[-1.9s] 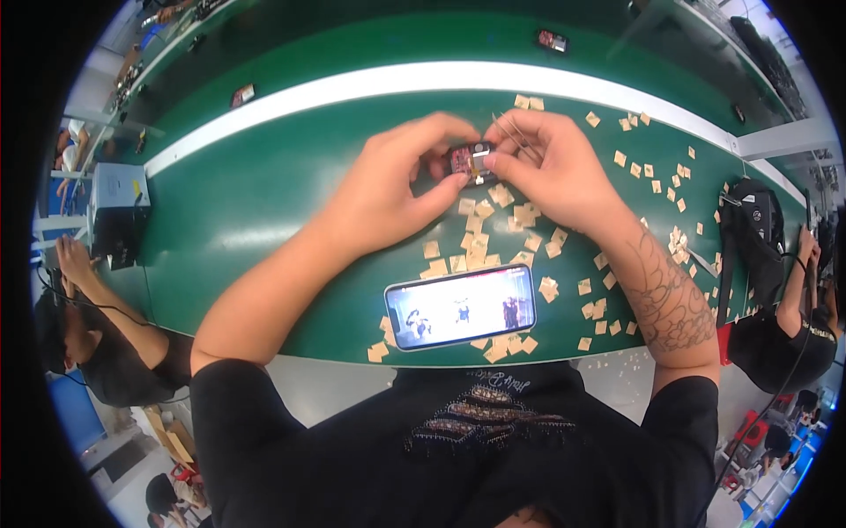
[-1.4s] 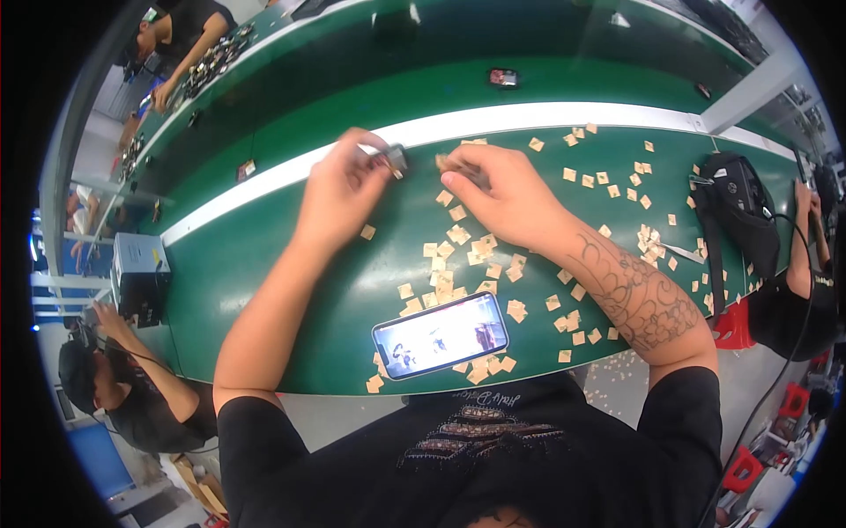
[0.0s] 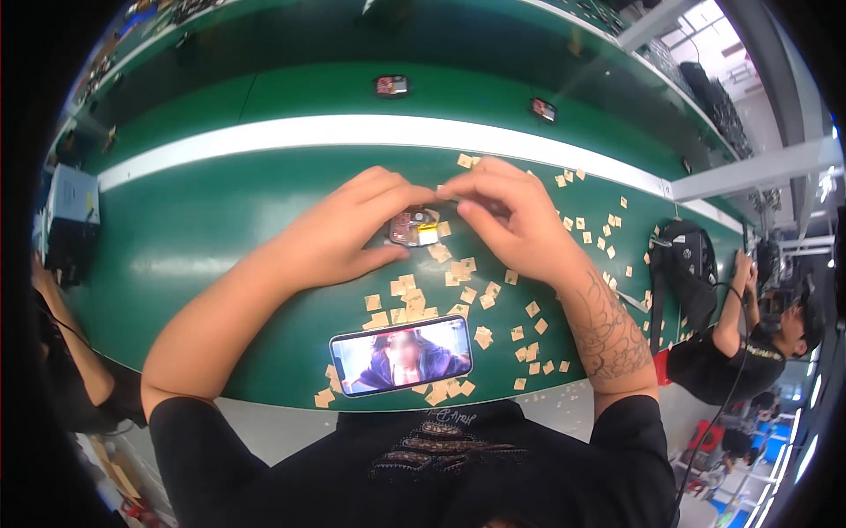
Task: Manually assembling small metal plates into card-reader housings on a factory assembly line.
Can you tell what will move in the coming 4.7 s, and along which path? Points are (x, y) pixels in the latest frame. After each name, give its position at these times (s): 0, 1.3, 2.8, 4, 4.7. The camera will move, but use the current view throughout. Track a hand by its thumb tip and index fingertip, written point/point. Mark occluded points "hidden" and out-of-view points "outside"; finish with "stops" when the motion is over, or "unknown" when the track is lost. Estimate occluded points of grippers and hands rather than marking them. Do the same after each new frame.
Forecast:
black card-reader housing with red circuit board: (414, 227) (395, 227) (406, 230) (404, 232) (422, 229)
metal tweezers: (473, 202) (441, 221) (474, 215) (460, 219) (466, 204)
tan adhesive backing square: hidden (422, 226) hidden (440, 210) (442, 191)
left hand: (400, 255)/(435, 196) (406, 243)/(423, 197) (402, 250)/(412, 232) (404, 246)/(412, 210) (408, 231)/(426, 196)
right hand: (466, 204)/(448, 197) (456, 243)/(448, 223) (454, 232)/(443, 209) (431, 225)/(428, 211) (430, 213)/(430, 200)

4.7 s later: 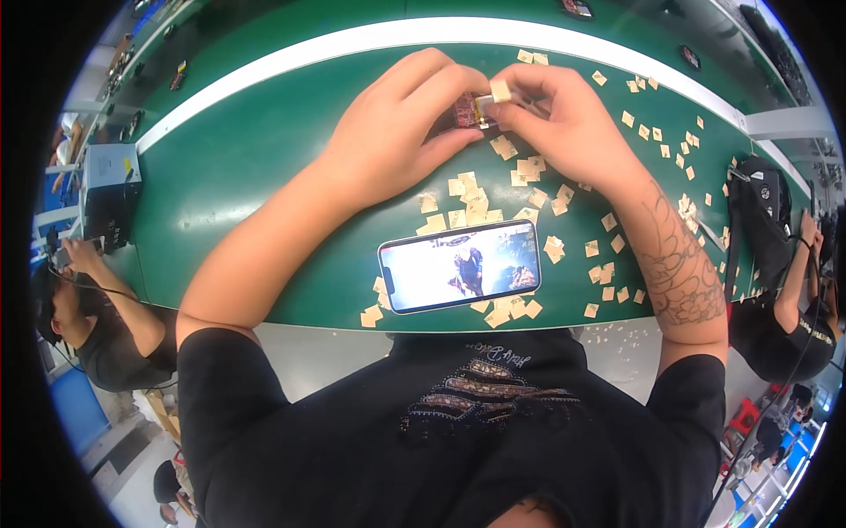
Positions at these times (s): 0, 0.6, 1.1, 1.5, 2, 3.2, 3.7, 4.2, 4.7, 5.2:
black card-reader housing with red circuit board: (476, 112) outside (586, 1) stops
black card-reader housing with red circuit board: (178, 75) (178, 75) (184, 77) (205, 46) (466, 114) (439, 114) (444, 116) (449, 119) (448, 120) (455, 124)
metal tweezers: (529, 103) (529, 83) (520, 92) (510, 98) (497, 106) (503, 123) (523, 103) (529, 116) (532, 116) (537, 113)
tan adhesive backing square: (501, 90) (495, 69) hidden hidden hidden hidden hidden hidden hidden hidden
tan adhesive backing square: hidden hidden hidden hidden hidden (475, 134) (504, 93) (507, 109) (514, 111) (517, 103)
left hand: (466, 132)/(483, 91) outside (197, 73)/(182, 65) (218, 46)/(205, 35) (467, 155)/(482, 94) (459, 150)/(478, 82) (458, 158)/(492, 83) (455, 162)/(457, 119) (453, 163)/(464, 137) (446, 167)/(463, 139)
right hand: (489, 113)/(489, 101) (509, 81)/(513, 76) (492, 89)/(496, 89) (511, 79)/(499, 72) (508, 109)/(491, 98) (506, 126)/(501, 116) (477, 111)/(480, 89) (494, 138)/(492, 118) (506, 130)/(498, 112) (494, 132)/(491, 119)

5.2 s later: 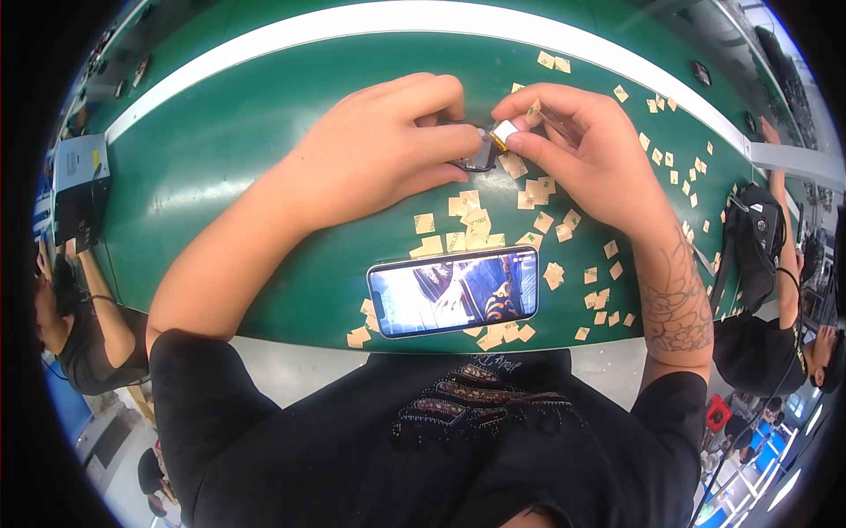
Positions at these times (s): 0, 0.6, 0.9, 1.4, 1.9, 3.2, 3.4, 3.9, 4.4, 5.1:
black card-reader housing with red circuit board: (476, 148) (475, 147) (475, 149) (468, 152) (471, 148) (513, 135) (428, 5) outside stops
black card-reader housing with red circuit board: (140, 73) (140, 73) (140, 73) (140, 73) (140, 73) (140, 73) (140, 73) (207, 27) (245, 10) (489, 126)
metal tweezers: (555, 127) (550, 136) (541, 145) (545, 149) (534, 142) (549, 112) (550, 89) (563, 96) (560, 98) (526, 117)
tan adhesive backing square: (534, 112) (532, 128) (516, 134) (524, 139) (513, 133) (532, 93) (525, 69) hidden hidden hidden
left hand: (444, 175)/(469, 148) (452, 175)/(473, 149) (456, 175)/(468, 149) (462, 180)/(472, 129) (464, 178)/(469, 126) (461, 114)/(473, 85) (386, 9)/outside (225, 9)/outside (263, 13)/outside (453, 144)/(481, 88)
right hand: (505, 143)/(502, 127) (521, 145)/(511, 118) (507, 145)/(500, 123) (499, 158)/(495, 133) (497, 151)/(494, 128) (500, 125)/(505, 98) (515, 92)/(515, 74) (523, 86)/(516, 79) (535, 86)/(522, 74) (508, 132)/(483, 115)

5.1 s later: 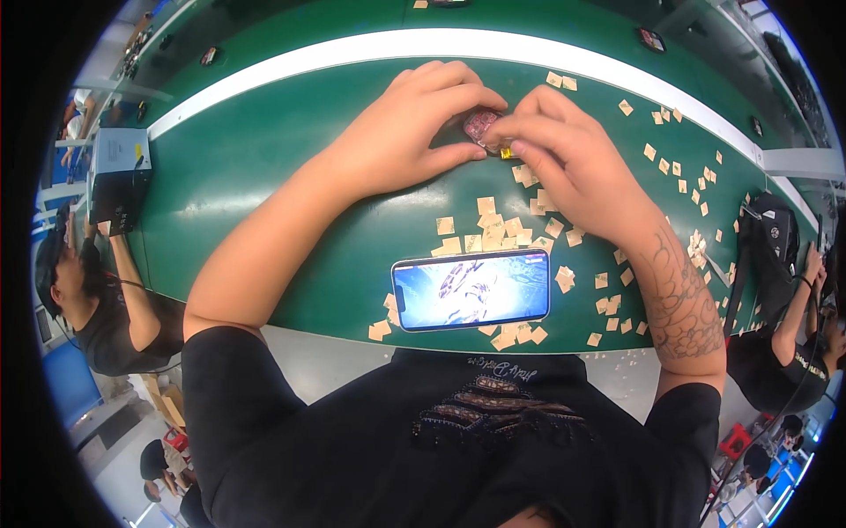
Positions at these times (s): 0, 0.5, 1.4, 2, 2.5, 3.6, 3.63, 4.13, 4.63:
black card-reader housing with red circuit board: (485, 129) (468, 132) (504, 127) (481, 133) (487, 140) (492, 145) (491, 145) (488, 150) (484, 151)
metal tweezers: (536, 132) (513, 146) (508, 143) (531, 137) (550, 133) (565, 139) (565, 139) (557, 141) (548, 146)
left hand: (472, 158)/(495, 107) (473, 160)/(486, 115) (458, 170)/(470, 121) (469, 163)/(491, 118) (470, 163)/(472, 146) (475, 162)/(496, 142) (476, 162)/(497, 141) (477, 172)/(495, 153) (475, 174)/(496, 135)
right hand: (519, 145)/(496, 130) (543, 161)/(525, 142) (509, 152)/(505, 138) (536, 139)/(544, 129) (521, 145)/(520, 121) (536, 147)/(527, 124) (538, 148)/(527, 124) (533, 149)/(526, 130) (520, 157)/(516, 134)

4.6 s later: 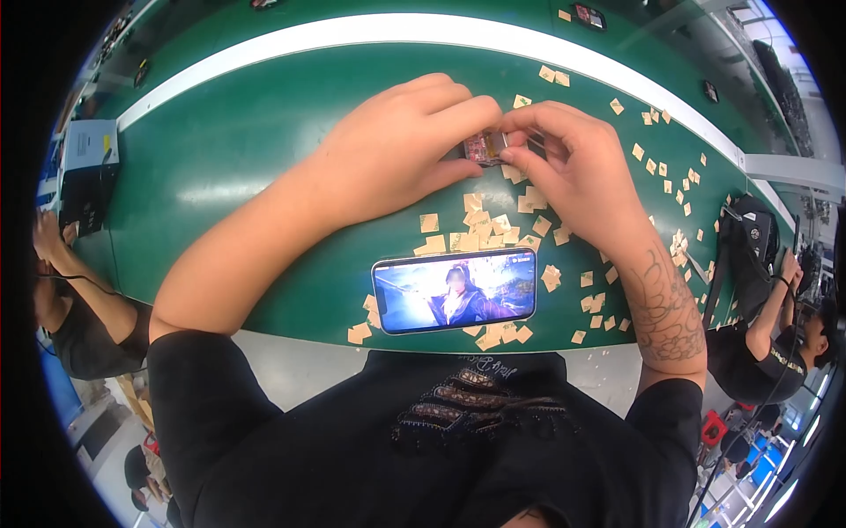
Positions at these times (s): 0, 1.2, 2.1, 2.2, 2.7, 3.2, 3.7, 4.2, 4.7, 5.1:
black card-reader housing with red circuit board: (485, 147) (485, 148) (495, 115) (501, 115) (497, 12) outside stops
black card-reader housing with red circuit board: (264, 3) (264, 3) (264, 3) (264, 3) (264, 3) outside (486, 126) (479, 128) stops
metal tweezers: (539, 141) (530, 131) (553, 124) (555, 123) (576, 93) (556, 107) (534, 123) (511, 139) (506, 137) (548, 139)
left hand: (461, 167)/(487, 127) (466, 163)/(485, 121) (472, 117)/(487, 96) (471, 114)/(488, 95) (468, 6)/outside outside (486, 148)/(495, 107) (463, 151)/(495, 108) (462, 154)/(495, 112) (458, 153)/(488, 106)
right hand: (510, 151)/(507, 127) (504, 136)/(502, 126) (503, 123)/(505, 111) (508, 119)/(513, 109) (538, 86)/(538, 73) (530, 93)/(515, 81) (517, 129)/(497, 120) (529, 143)/(515, 127) (533, 147)/(523, 130) (526, 157)/(512, 121)

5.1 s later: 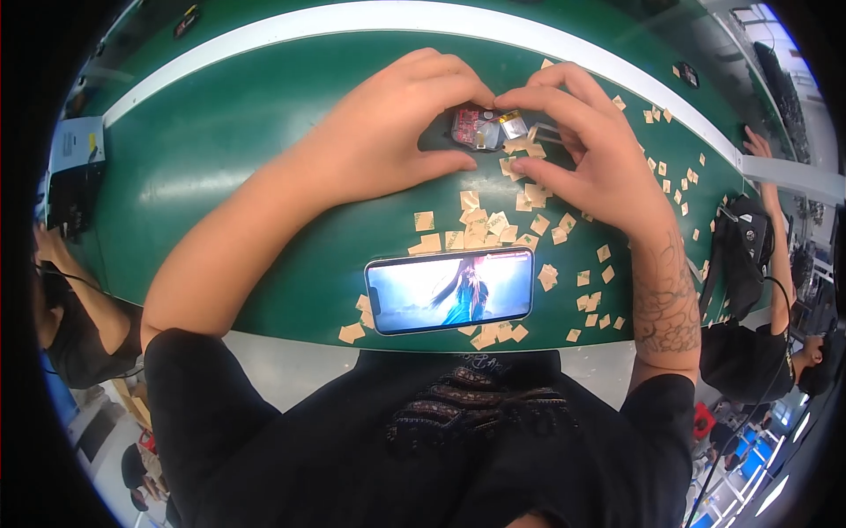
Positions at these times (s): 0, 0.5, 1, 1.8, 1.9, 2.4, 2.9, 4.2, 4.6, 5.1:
black card-reader housing with red circuit board: (476, 128) (495, 136) (496, 136) (484, 137) (482, 138) (488, 140) (483, 143) (506, 137) (531, 109) outside
metal tweezers: (550, 136) (545, 132) (557, 125) (531, 137) (535, 136) (560, 130) (532, 139) (565, 123) (566, 104) (561, 90)
tan adhesive backing square: hidden hidden hidden (496, 126) (500, 124) (534, 111) (495, 129) (556, 96) (546, 80) (527, 73)
left hand: (455, 147)/(489, 100) (448, 155)/(477, 129) (449, 164)/(475, 139) (460, 158)/(482, 114) (457, 157)/(479, 113) (452, 158)/(480, 135) (455, 161)/(475, 131) (466, 129)/(487, 94) (466, 93)/(479, 64) outside
right hand: (526, 153)/(514, 116) (523, 137)/(512, 115) (525, 143)/(513, 116) (507, 140)/(500, 123) (509, 138)/(503, 116) (524, 140)/(523, 115) (506, 140)/(496, 123) (494, 124)/(497, 103) (511, 103)/(517, 74) (545, 83)/(537, 77)

